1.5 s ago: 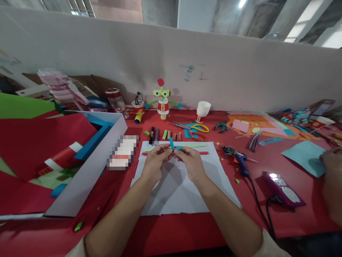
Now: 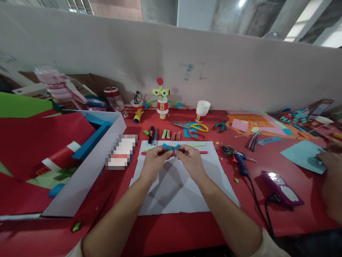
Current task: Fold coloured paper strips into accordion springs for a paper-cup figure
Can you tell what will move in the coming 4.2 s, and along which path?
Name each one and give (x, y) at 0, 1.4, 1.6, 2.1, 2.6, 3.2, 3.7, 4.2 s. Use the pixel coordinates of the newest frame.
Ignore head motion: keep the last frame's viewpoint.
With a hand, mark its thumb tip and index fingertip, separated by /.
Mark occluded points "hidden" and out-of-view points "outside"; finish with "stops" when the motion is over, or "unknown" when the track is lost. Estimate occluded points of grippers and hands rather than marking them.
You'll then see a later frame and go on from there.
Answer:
left hand: (174, 151)/(173, 150) (174, 151)/(171, 151) (174, 153)/(172, 152) (175, 152)/(171, 152) (173, 150)/(171, 149) (175, 152)/(172, 151) (173, 152)/(170, 152) (171, 150)/(169, 145)

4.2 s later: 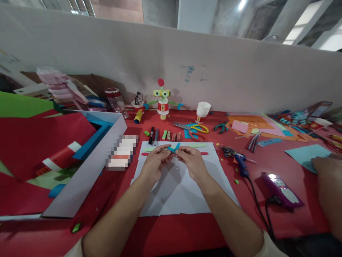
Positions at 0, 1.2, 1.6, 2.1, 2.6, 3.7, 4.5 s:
left hand: (172, 151)/(170, 145) (175, 152)/(171, 149) (175, 153)/(173, 150) (173, 151)/(173, 153) (174, 150)/(174, 151) (175, 152)/(174, 149) (174, 150)/(171, 148)

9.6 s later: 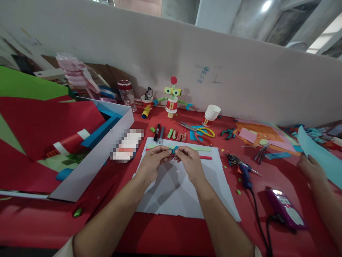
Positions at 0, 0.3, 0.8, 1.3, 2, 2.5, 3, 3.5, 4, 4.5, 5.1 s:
right hand: (175, 150)/(175, 153) (175, 150)/(175, 153) (174, 150)/(172, 150) (174, 152)/(173, 151) (172, 154)/(171, 148) (174, 150)/(172, 149) (174, 151)/(172, 149) (175, 151)/(173, 150) (172, 153)/(172, 150) stops

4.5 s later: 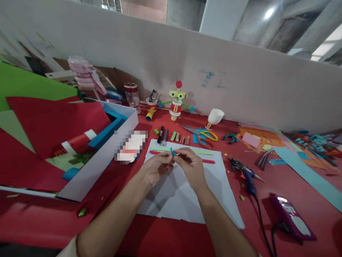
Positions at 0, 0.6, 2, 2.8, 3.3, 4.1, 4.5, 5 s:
blue folded paper strips: (173, 153) (175, 156) (171, 145) (161, 138) (161, 138) (160, 137) (160, 137) (161, 140)
scissors with yellow and red handles: (202, 133) (202, 133) (202, 133) (204, 129) (186, 157) (185, 160) (185, 162) (196, 132)
left hand: (176, 156)/(170, 157) (178, 159)/(172, 160) (173, 147)/(171, 148) (162, 141)/(161, 141) stops
right hand: (174, 157)/(174, 152) (176, 157)/(174, 156) (191, 142)/(188, 141) (207, 133)/(202, 127) (186, 167)/(188, 152) (183, 173)/(185, 156) (184, 172)/(184, 158) (198, 137)/(198, 131)

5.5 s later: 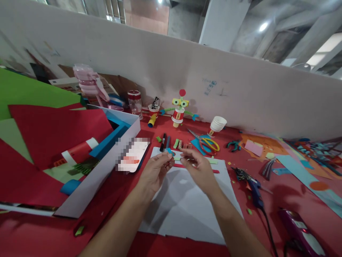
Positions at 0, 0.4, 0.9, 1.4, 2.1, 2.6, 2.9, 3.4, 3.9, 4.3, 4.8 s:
blue folded paper strips: (171, 152) (183, 164) (184, 163) (182, 165) (183, 163) (181, 162) (181, 162) (181, 162) (181, 162) (179, 161) (179, 160)
blue hot glue gun: (252, 183) (252, 183) (252, 183) (252, 183) (252, 183) (252, 183) (254, 184) (243, 190) (219, 193) (211, 189) (210, 191)
left hand: (173, 154)/(171, 155) (185, 167)/(182, 168) (186, 168)/(185, 168) (184, 167)/(180, 167) (184, 165)/(181, 167) (182, 163)/(178, 165) (182, 165)/(179, 164) (182, 164)/(178, 164) (182, 165)/(179, 166) (181, 164)/(179, 166) (181, 163)/(178, 161)
right hand: (183, 156)/(181, 149) (185, 168)/(183, 163) (187, 167)/(183, 162) (184, 170)/(182, 165) (185, 169)/(183, 161) (250, 189)/(255, 188) (250, 191)/(251, 193) (226, 201)/(223, 188) (211, 202)/(202, 197) (204, 201)/(198, 193) (204, 204)/(200, 192)

